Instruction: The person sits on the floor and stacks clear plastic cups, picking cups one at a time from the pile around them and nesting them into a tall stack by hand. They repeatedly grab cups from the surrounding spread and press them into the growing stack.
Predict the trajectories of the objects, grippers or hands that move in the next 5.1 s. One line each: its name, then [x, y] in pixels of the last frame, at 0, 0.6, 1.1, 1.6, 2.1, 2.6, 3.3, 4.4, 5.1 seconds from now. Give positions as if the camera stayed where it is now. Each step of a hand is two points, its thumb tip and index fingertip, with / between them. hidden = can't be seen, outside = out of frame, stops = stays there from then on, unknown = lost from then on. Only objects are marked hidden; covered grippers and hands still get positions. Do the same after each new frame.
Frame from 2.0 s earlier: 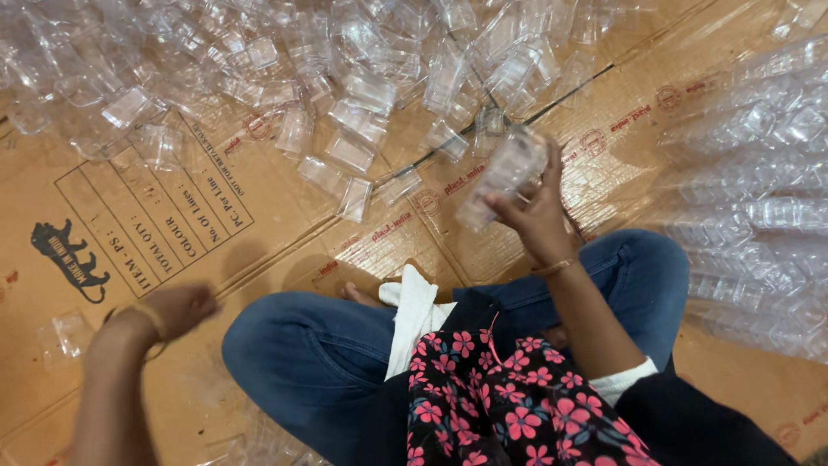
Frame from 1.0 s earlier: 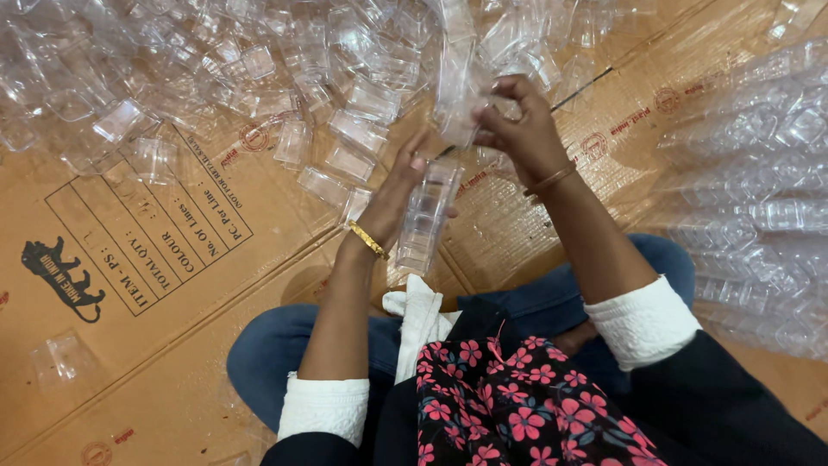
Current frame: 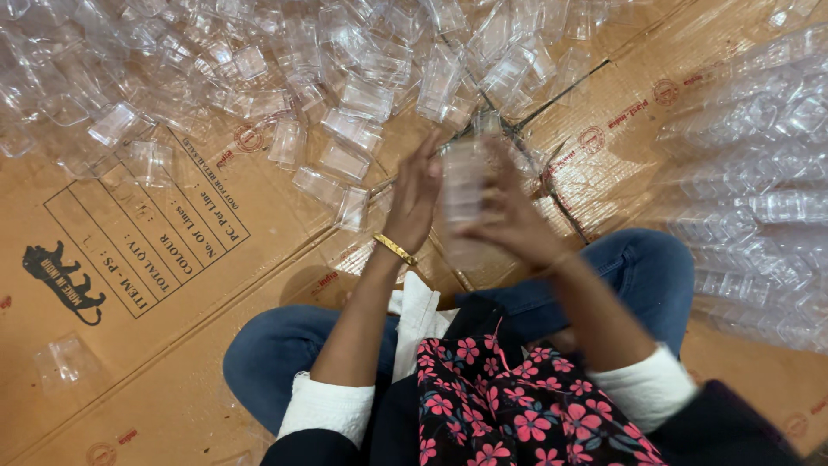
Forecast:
stack of clear plastic cups: [464, 201] [722, 125] hidden hidden hidden hidden hidden hidden hidden
stack of clear plastic cups: hidden hidden hidden [438, 180] [412, 197] [410, 189] [418, 172] [379, 149] [375, 156]
left hand: [435, 170]/[432, 138] [361, 187]/[343, 165] [402, 176]/[369, 147] [444, 194]/[431, 147] [427, 168]/[407, 160] [420, 156]/[417, 124] [404, 141]/[392, 94] [331, 132]/[309, 80] [302, 115]/[329, 76]
right hand: [456, 236]/[490, 132] [652, 157]/[651, 148] [513, 158]/[518, 123] [477, 158]/[468, 164] [528, 64]/[528, 54] [486, 140]/[489, 125] [472, 137]/[460, 132] [396, 228]/[411, 167] [397, 231]/[416, 172]

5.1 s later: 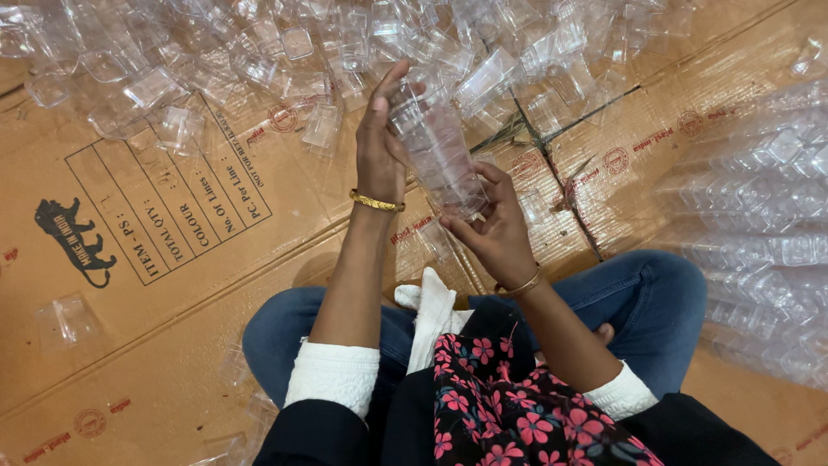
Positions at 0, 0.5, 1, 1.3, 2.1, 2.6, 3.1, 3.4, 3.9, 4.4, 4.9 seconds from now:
stack of clear plastic cups: [437, 145] [436, 144] [438, 142] [433, 143] [421, 180] [566, 206] hidden hidden hidden hidden hidden
stack of clear plastic cups: hidden hidden hidden hidden hidden hidden hidden [461, 168] [451, 166] [482, 166] [457, 175]
clear plastic cup: hidden hidden hidden hidden hidden hidden hidden [616, 95] [555, 122] hidden hidden
left hand: [378, 95]/[403, 61] [383, 95]/[396, 69] [382, 96]/[382, 69] [376, 102]/[397, 67] [390, 115]/[428, 80] [472, 168]/[476, 139] [464, 255]/[487, 218] [483, 177]/[459, 138] [478, 167]/[449, 143] [484, 144]/[484, 125] [456, 139]/[456, 146]
right hand: [446, 221]/[472, 166] [452, 221]/[477, 166] [443, 221]/[474, 162] [437, 217]/[467, 165] [427, 250]/[479, 177] [565, 230]/[573, 144] [666, 202]/[701, 168] [605, 118]/[637, 66] [581, 124]/[574, 101] [591, 55]/[596, 41] [524, 111]/[533, 95]

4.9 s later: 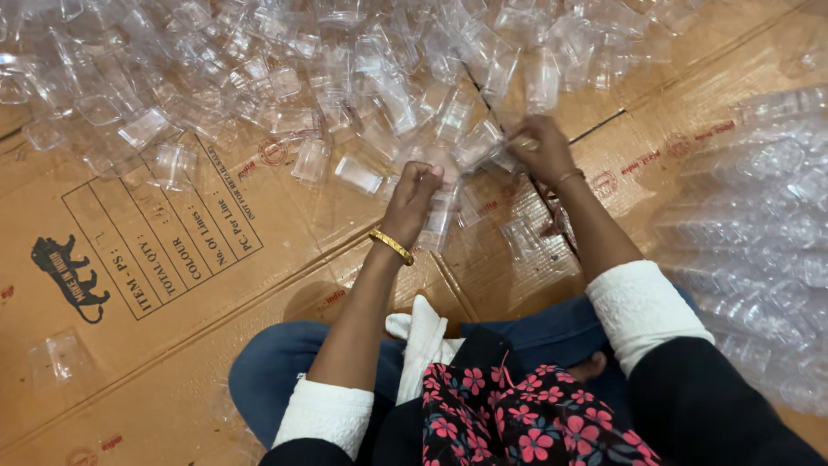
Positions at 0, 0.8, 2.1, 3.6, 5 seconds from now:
stack of clear plastic cups: [437, 212] [438, 249] [376, 243] [423, 249] [398, 213]
clear plastic cup: [480, 145] [492, 204] hidden hidden hidden
left hand: [435, 178]/[436, 183] [466, 203]/[471, 208] [363, 202]/[364, 210] [421, 212]/[433, 182] [365, 184]/[360, 151]
right hand: [504, 144]/[512, 129] [516, 236]/[517, 204] [453, 274]/[478, 249] [511, 155]/[511, 145] [404, 274]/[415, 239]

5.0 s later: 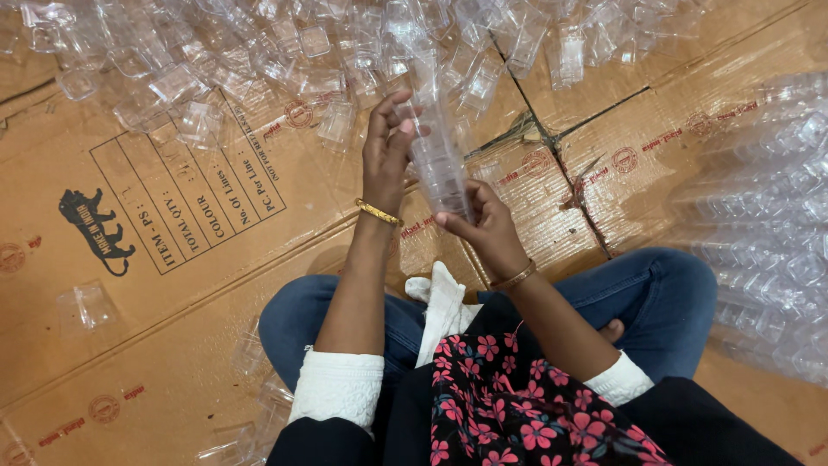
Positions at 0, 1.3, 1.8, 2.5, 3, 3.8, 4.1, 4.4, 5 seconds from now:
stack of clear plastic cups: [437, 158] [427, 169] [518, 196] [745, 193] hidden hidden hidden hidden hidden
stack of clear plastic cups: hidden hidden hidden hidden [348, 92] [390, 177] [429, 156] [445, 189] [452, 209]
clear plastic cup: hidden hidden hidden hidden hidden [444, 121] [466, 127] [462, 155] hidden
left hand: [409, 124]/[403, 94] [376, 124]/[413, 94] [477, 165]/[488, 145] [350, 117]/[326, 95] [373, 96]/[329, 75] [401, 141]/[374, 121] [443, 180]/[404, 129] [462, 167]/[455, 126] [477, 189]/[467, 139]
right hand: [440, 219]/[450, 188] [424, 236]/[448, 180] [509, 232]/[531, 148] [658, 202]/[656, 188] [551, 157]/[551, 136] [446, 105]/[447, 99] [483, 109]/[480, 108] [490, 156]/[485, 155] [489, 157]/[483, 158]

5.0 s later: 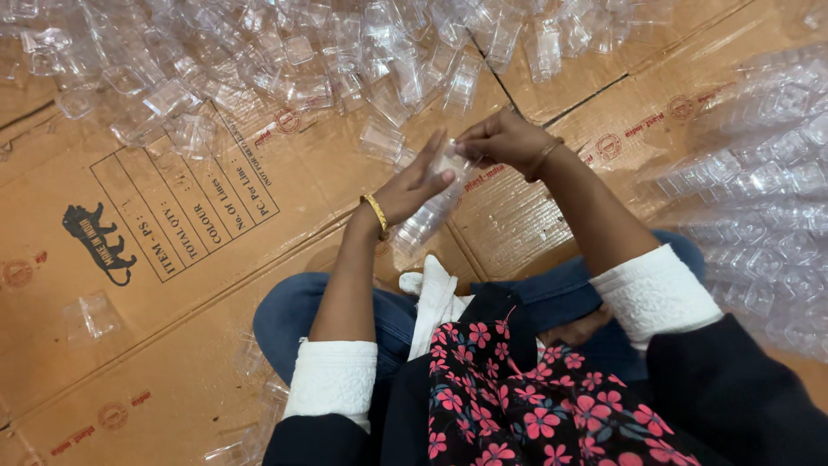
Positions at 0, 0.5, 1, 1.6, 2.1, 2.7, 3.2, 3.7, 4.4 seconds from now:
stack of clear plastic cups: [432, 198] [342, 163] [422, 192] [441, 177] [433, 169] [423, 165] [428, 160] [424, 161] [431, 166]
left hand: [452, 176]/[441, 130] [295, 136]/[292, 114] [395, 163]/[377, 129] [413, 152]/[396, 122] [402, 144]/[389, 107] [379, 144]/[374, 107] [387, 144]/[370, 115] [386, 141]/[368, 110] [392, 146]/[375, 106]
right hand: [464, 145]/[459, 147] [464, 177]/[454, 177] [447, 230]/[435, 205] [467, 209]/[448, 189] [469, 218]/[450, 179] [452, 227]/[454, 172] [440, 225]/[480, 155] [432, 231]/[478, 159] [436, 223]/[471, 172]

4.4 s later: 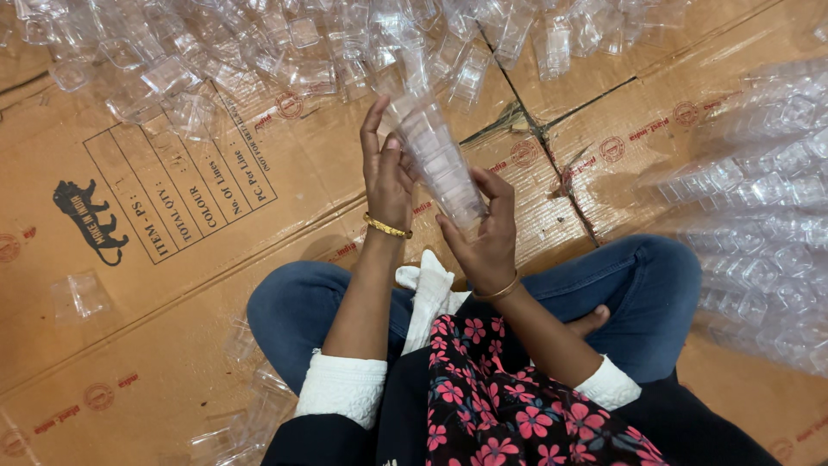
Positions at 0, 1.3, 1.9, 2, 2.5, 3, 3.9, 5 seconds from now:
stack of clear plastic cups: [436, 160] [431, 162] [412, 166] [413, 169] [418, 178] [424, 177] [701, 182] hidden
left hand: [397, 139]/[382, 96] [386, 133]/[378, 96] [365, 144]/[380, 106] [366, 145]/[388, 105] [372, 145]/[398, 100] [386, 138]/[404, 120] [403, 149]/[404, 137] [303, 46]/[282, 34]
right hand: [438, 219]/[477, 169] [439, 221]/[498, 157] [455, 226]/[481, 169] [464, 222]/[482, 170] [475, 208]/[488, 160] [472, 189]/[474, 145] [630, 209]/[618, 180] [653, 11]/[682, 2]

